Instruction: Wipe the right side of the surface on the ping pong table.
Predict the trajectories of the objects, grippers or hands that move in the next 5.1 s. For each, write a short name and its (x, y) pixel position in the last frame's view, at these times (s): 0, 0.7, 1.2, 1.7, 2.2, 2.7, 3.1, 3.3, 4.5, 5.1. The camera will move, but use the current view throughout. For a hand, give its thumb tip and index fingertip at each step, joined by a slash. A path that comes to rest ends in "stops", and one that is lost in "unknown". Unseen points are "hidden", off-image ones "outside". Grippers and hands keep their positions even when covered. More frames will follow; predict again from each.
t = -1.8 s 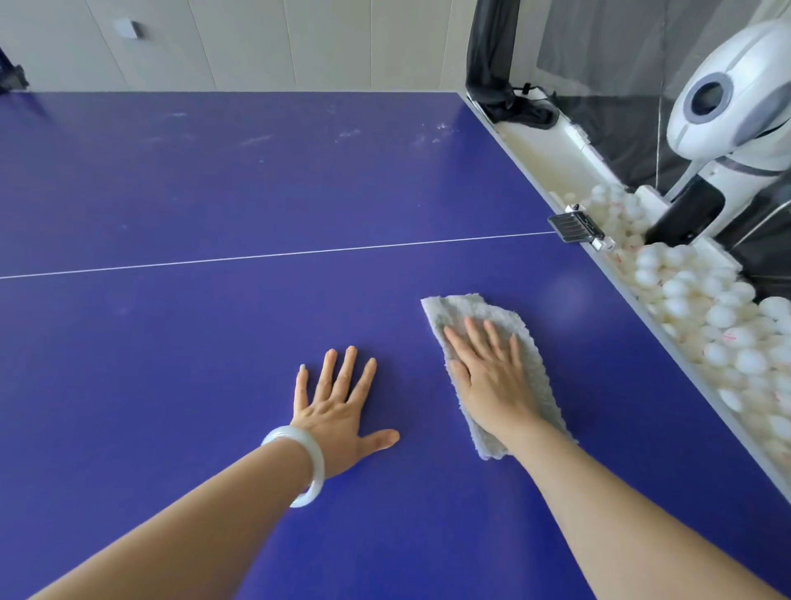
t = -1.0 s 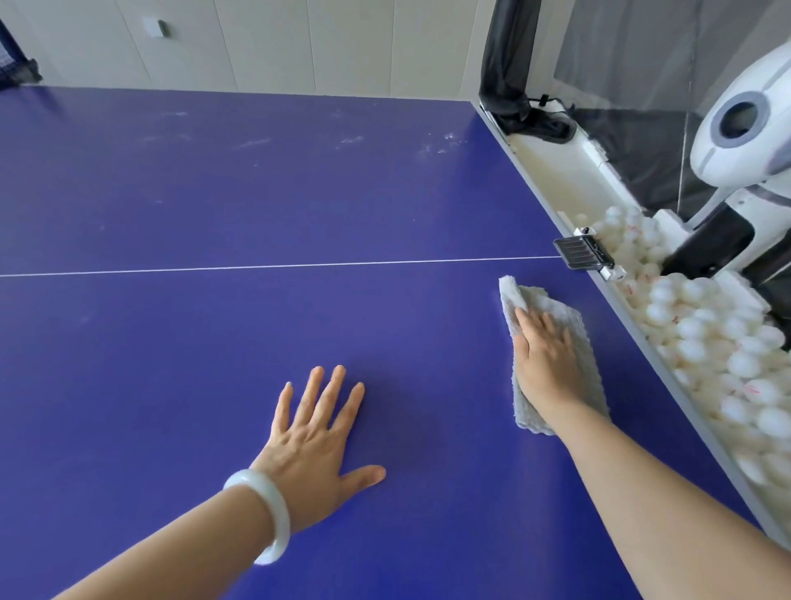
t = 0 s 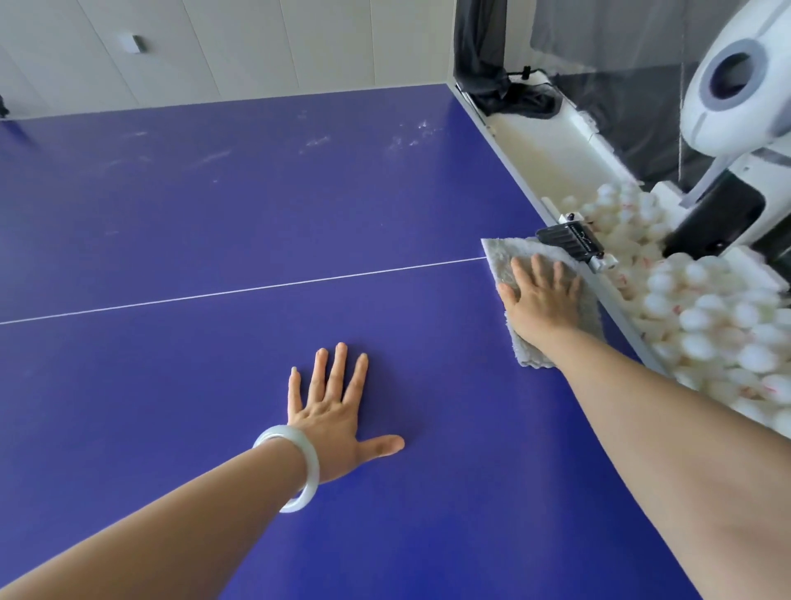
gray cleaning cloth: (543, 299) (588, 345) (608, 480) outside outside outside outside outside outside outside
left hand: (402, 439)/(362, 355) (462, 522)/(420, 409) (462, 515)/(422, 408) outside outside outside outside outside outside outside
right hand: (507, 285)/(520, 260) (546, 325)/(547, 294) (555, 447)/(569, 399) outside/(622, 563) outside outside outside outside outside outside

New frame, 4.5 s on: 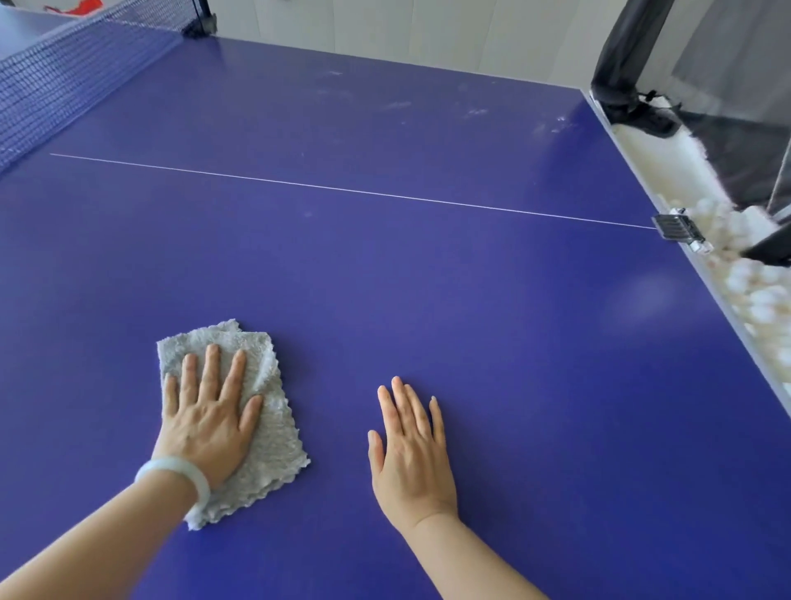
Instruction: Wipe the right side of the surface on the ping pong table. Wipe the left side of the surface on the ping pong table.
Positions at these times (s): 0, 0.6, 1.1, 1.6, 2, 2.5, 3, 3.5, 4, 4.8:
gray cleaning cloth: (230, 419) (177, 555) outside outside outside hidden hidden hidden hidden outside
left hand: (252, 391)/(226, 349) (205, 531)/(199, 470) outside outside/(225, 562) outside unknown
right hand: (376, 430)/(385, 391) (225, 434)/(239, 385) (190, 443)/(226, 393) (182, 453)/(213, 426) outside unknown

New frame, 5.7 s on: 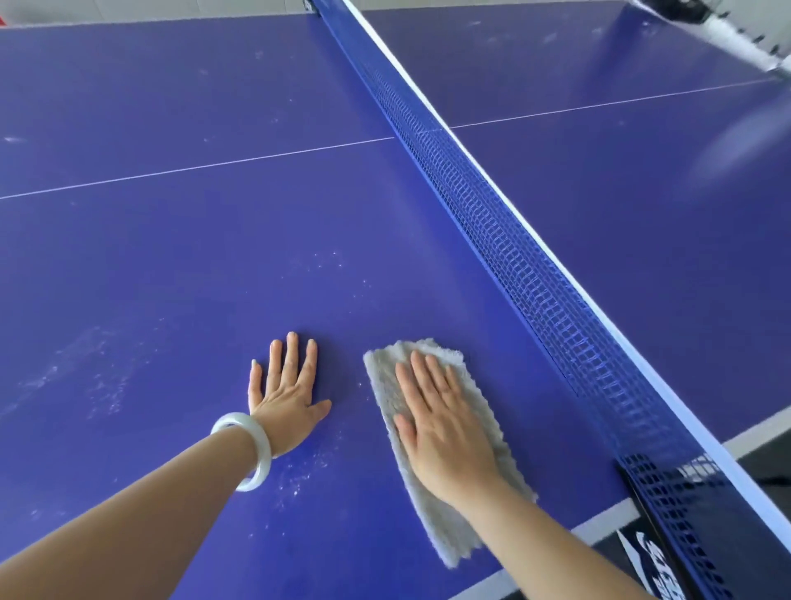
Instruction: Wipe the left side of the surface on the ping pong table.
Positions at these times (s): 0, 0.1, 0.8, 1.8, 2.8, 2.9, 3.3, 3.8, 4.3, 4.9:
gray cleaning cloth: (445, 443) (481, 423) (533, 419) (488, 393) (460, 308) (454, 283) (468, 325) (429, 308) (415, 316) (377, 282)
left hand: (323, 397)/(307, 340) (322, 397)/(308, 339) (322, 394)/(308, 341) (323, 392)/(307, 339) (327, 314)/(298, 262) (329, 310)/(294, 262) (326, 321)/(292, 265) (328, 320)/(298, 263) (324, 324)/(301, 258) (298, 308)/(263, 230)
right hand: (404, 409)/(407, 367) (446, 390)/(447, 348) (496, 380)/(495, 343) (460, 351)/(490, 319) (434, 273)/(455, 244) (428, 252)/(451, 225) (437, 288)/(458, 266) (393, 285)/(389, 261) (379, 301)/(373, 274) (339, 270)/(335, 244)

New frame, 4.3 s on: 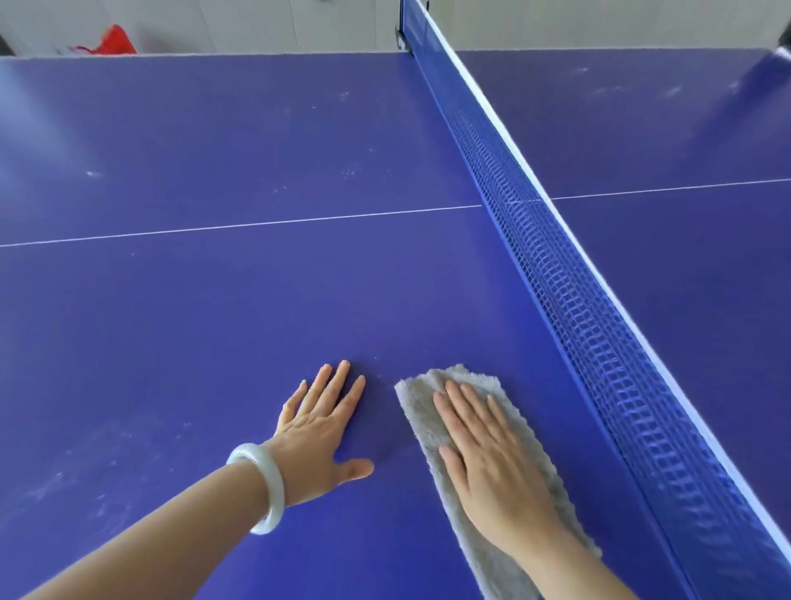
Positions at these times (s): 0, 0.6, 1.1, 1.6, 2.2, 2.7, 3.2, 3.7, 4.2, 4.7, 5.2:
gray cleaning cloth: (494, 476) (448, 412) (416, 330) (385, 303) (445, 433) (455, 466) (398, 522) (401, 568) (455, 576) (472, 557) outside
left hand: (374, 460)/(358, 368) (345, 428)/(319, 318) (348, 428)/(320, 319) (346, 428)/(322, 321) (347, 427)/(323, 321) (335, 472)/(314, 343) (315, 541)/(303, 388) (314, 540)/(302, 388) (312, 538)/(303, 390) (297, 592)/(298, 486) (276, 560)/(306, 481)
right hand: (448, 444)/(444, 398) (402, 387)/(401, 346) (381, 310)/(375, 280) (355, 281)/(345, 254) (403, 407)/(385, 368) (410, 430)/(408, 383) (345, 486)/(338, 434) (349, 535)/(346, 469) (401, 535)/(404, 469) (432, 503)/(451, 446) (332, 578)/(348, 504)

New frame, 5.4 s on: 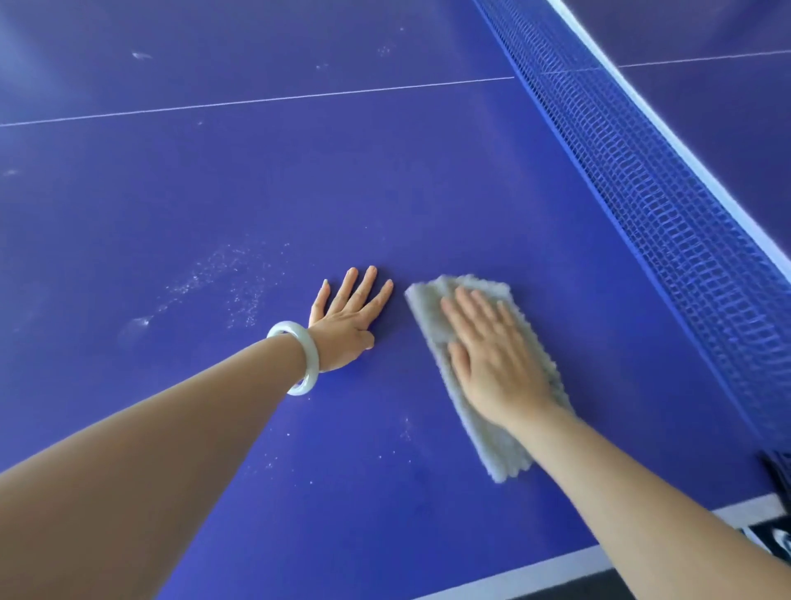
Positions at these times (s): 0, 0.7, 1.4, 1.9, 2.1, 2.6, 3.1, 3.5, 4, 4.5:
gray cleaning cloth: (488, 374) (519, 367) (424, 486) (495, 402) (383, 435) (399, 388) (360, 267) (398, 214) (429, 215) (367, 220)
left hand: (357, 332)/(389, 280) (376, 354)/(384, 300) (357, 335)/(381, 302) (362, 333)/(381, 299) (347, 323)/(363, 287) (419, 372)/(412, 327) (371, 230)/(359, 193) (409, 182)/(409, 149) (452, 183)/(453, 150) (378, 193)/(361, 159)
right hand: (458, 339)/(454, 300) (496, 330)/(514, 294) (378, 452)/(390, 401) (476, 369)/(507, 329) (357, 382)/(372, 331) (465, 230)/(477, 198) (478, 161)/(504, 144) (475, 162)/(503, 143) (476, 159)/(504, 141) (456, 170)/(486, 141)

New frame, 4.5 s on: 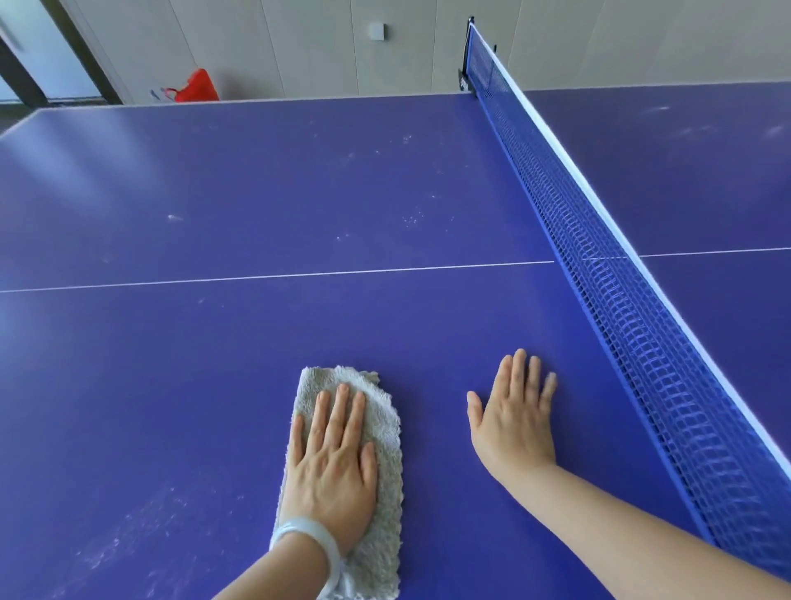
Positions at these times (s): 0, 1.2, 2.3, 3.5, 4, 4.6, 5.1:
gray cleaning cloth: (342, 482) (401, 416) (309, 445) outside (180, 560) (242, 450) (266, 402)
left hand: (363, 443)/(352, 387) (433, 387)/(432, 342) (320, 410)/(318, 366) (256, 558)/(265, 488) (195, 514)/(198, 448) (278, 425)/(298, 376) (296, 373)/(306, 332)
right hand: (472, 391)/(513, 354) (455, 327)/(503, 312) (401, 455)/(429, 410) (398, 469)/(431, 423) (364, 417)/(385, 371) (329, 354)/(364, 334) (331, 358)/(366, 332)

